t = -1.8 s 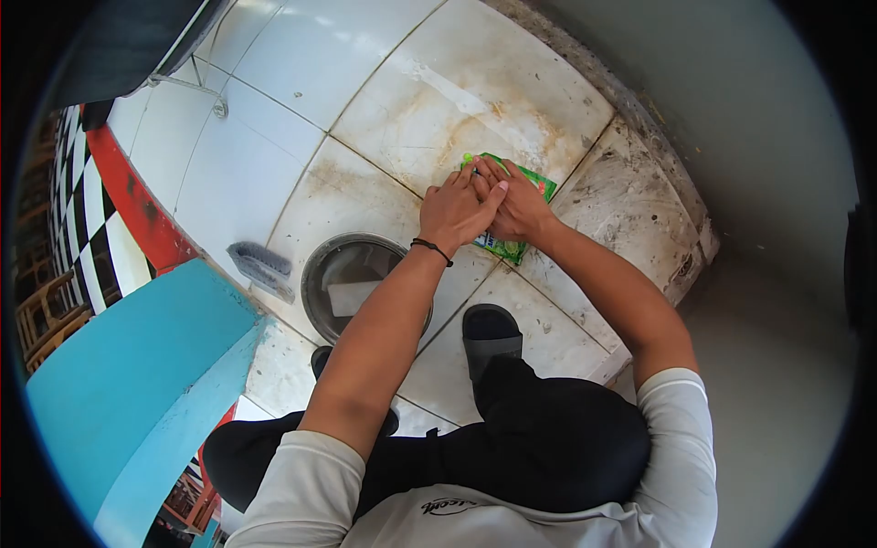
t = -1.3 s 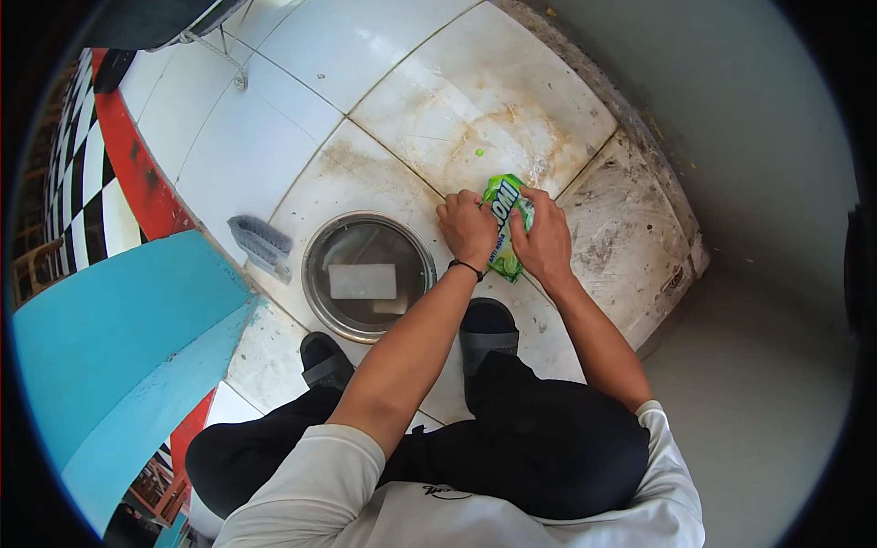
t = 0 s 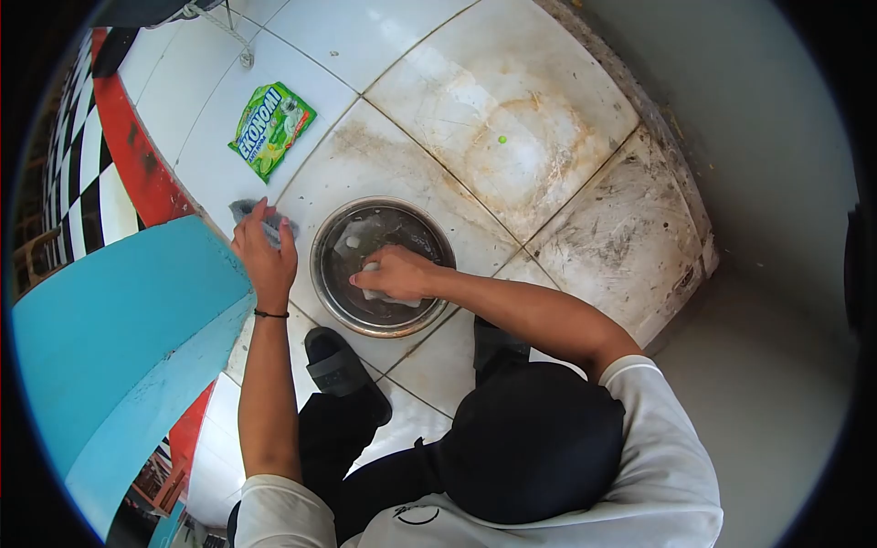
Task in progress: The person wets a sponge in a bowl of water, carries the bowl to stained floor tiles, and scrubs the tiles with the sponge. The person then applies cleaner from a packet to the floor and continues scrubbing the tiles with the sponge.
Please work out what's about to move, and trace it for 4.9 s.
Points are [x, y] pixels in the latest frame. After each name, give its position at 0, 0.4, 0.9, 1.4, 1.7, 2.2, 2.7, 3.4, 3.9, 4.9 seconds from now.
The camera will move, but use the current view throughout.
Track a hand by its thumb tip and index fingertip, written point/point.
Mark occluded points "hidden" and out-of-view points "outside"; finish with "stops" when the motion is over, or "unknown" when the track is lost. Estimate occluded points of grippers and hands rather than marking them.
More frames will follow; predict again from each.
white sponge: [384, 282] [378, 293] [477, 130] [498, 163] [460, 118] [469, 157] [449, 153] [545, 91] [544, 85] [530, 90]
left hand: [284, 222]/[263, 199] [286, 274]/[267, 272] [280, 264]/[269, 270] stops
right hand: [353, 283]/[370, 280] [357, 294]/[377, 298] [483, 153]/[474, 121] [505, 182]/[498, 153] [462, 140]/[456, 113] [463, 182]/[469, 145] [438, 191]/[450, 144] [518, 111]/[556, 80] [518, 107]/[553, 72] [513, 118]/[537, 79]

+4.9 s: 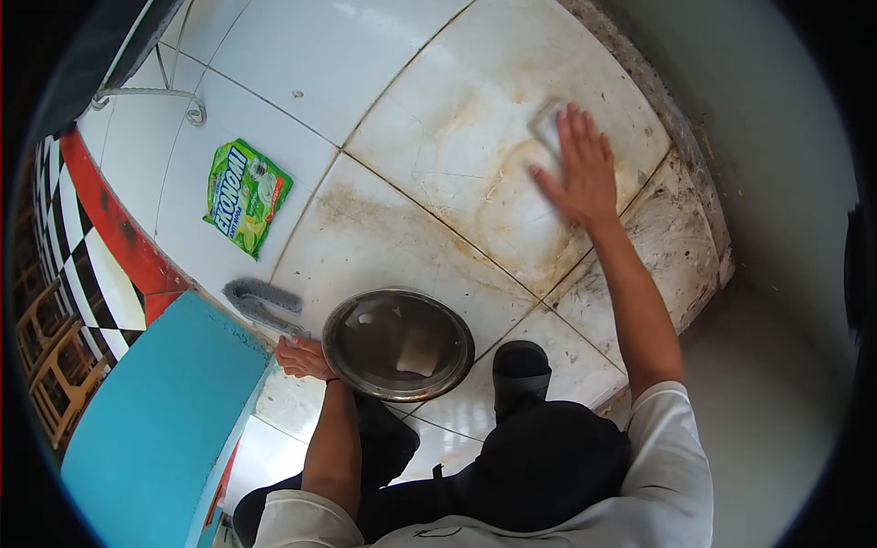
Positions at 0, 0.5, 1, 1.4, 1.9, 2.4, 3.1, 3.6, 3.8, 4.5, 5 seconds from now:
white sponge: [554, 129] [532, 117] [540, 84] [494, 130] hidden hidden [559, 129] stops
round metal bowl: [397, 344] [397, 344] [397, 344] [397, 344] [397, 344] [397, 344] [397, 344] [390, 323] [373, 290] [338, 229] [343, 221]
left hand: [290, 335]/[281, 338] [292, 334]/[281, 338] [291, 334]/[281, 338] [292, 334]/[280, 337] [294, 331]/[281, 336] [310, 353]/[287, 342] [314, 352]/[291, 336] [313, 347]/[289, 332] stops
right hand: [531, 163]/[560, 110] [510, 155]/[539, 99] [516, 112]/[550, 63] [484, 172]/[501, 111] [479, 182]/[480, 122] unknown

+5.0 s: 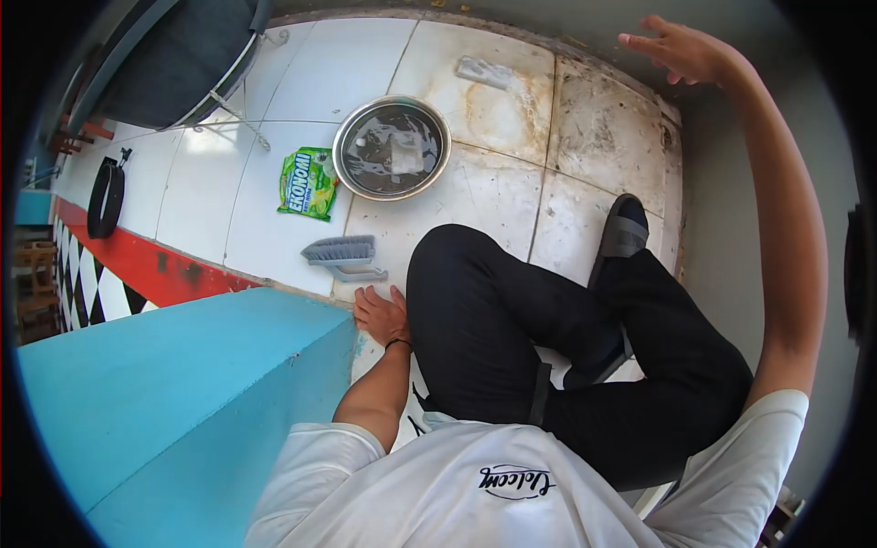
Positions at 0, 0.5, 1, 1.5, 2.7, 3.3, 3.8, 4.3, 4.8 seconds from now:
white sponge: [484, 71] [484, 71] [474, 71] [466, 120] [455, 48] [454, 52] [455, 57] [471, 98] [474, 99]
round metal bowl: [392, 148] [392, 148] [392, 148] [392, 148] [366, 169] [361, 174] stops
left hand: [391, 290]/[366, 289] [391, 289]/[365, 288] [398, 282]/[364, 273] stops
right hand: [618, 45]/[645, 32] [536, 77]/[544, 48] [462, 83]/[452, 61] [462, 130]/[461, 104] [403, 145]/[411, 127] [441, 66]/[449, 43] [431, 73]/[450, 47] [444, 125]/[463, 91] [449, 125]/[465, 93]

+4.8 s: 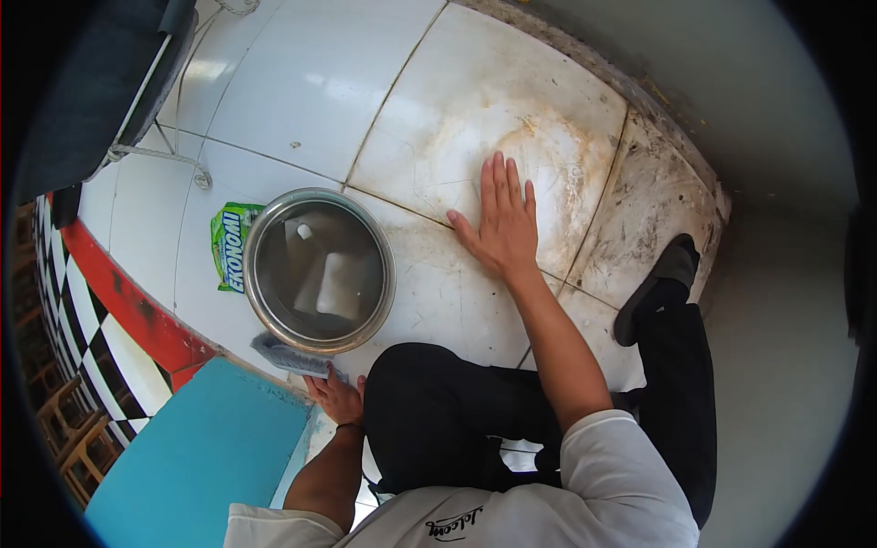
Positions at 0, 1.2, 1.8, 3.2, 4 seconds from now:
white sponge: [502, 195] [565, 213] [570, 218] [602, 140] [621, 96]
right hand: [453, 212]/[491, 160] [510, 225]/[558, 187] [515, 226]/[573, 197] [558, 128]/[604, 113] [591, 79]/[628, 73]

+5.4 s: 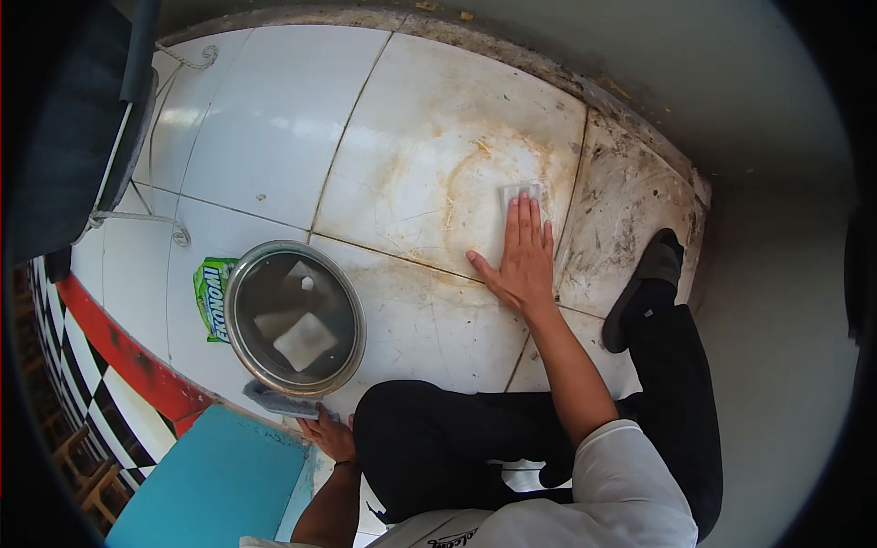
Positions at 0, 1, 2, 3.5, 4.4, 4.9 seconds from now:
white sponge: [521, 205] [473, 82] [494, 254] [438, 229] [524, 105] [396, 290]
right hand: [472, 252]/[519, 200] [429, 105]/[469, 67] [487, 256]/[507, 226] [491, 153]/[408, 154] [510, 50]/[499, 66] [384, 317]/[365, 289]

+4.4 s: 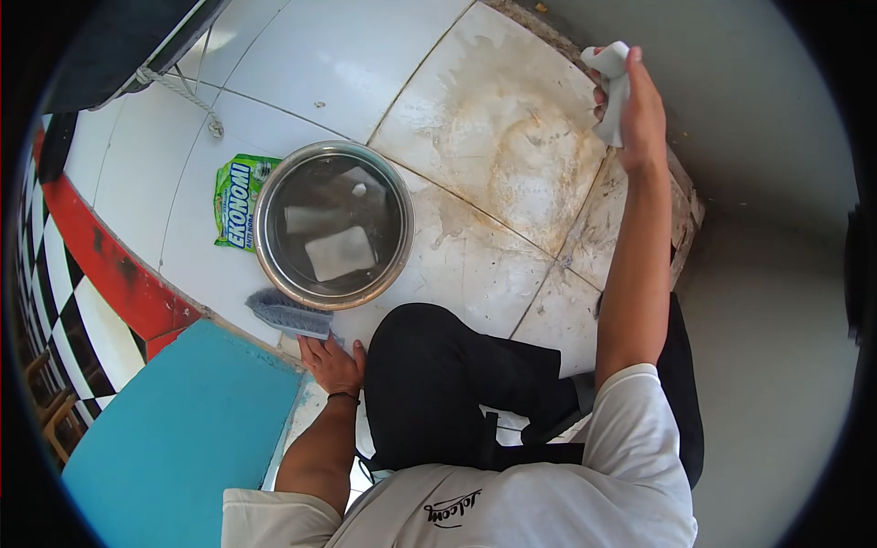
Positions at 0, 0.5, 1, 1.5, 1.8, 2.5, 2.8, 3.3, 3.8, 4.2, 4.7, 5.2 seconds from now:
white sponge: [611, 90] [440, 218] [531, 242] [570, 151] [549, 212] [612, 157] [518, 136] [537, 77] [425, 124] [573, 136] [430, 34] [560, 169]
left hand: [355, 343]/[323, 329] [353, 343]/[322, 329] [351, 342]/[319, 326] [350, 340]/[318, 326] [349, 340]/[318, 326] [349, 340]/[318, 327] [335, 338]/[317, 327] [342, 341]/[318, 329] [350, 344]/[318, 328] stops
right hand: [619, 53]/[597, 59] [422, 241]/[412, 210] [521, 259]/[530, 230] [558, 160]/[569, 139] [542, 222]/[555, 194] [603, 161]/[616, 146] [512, 155]/[520, 127] [528, 87]/[538, 68] [430, 143]/[412, 114] [558, 144]/[567, 119] [423, 46]/[415, 24] [539, 188]/[545, 159]

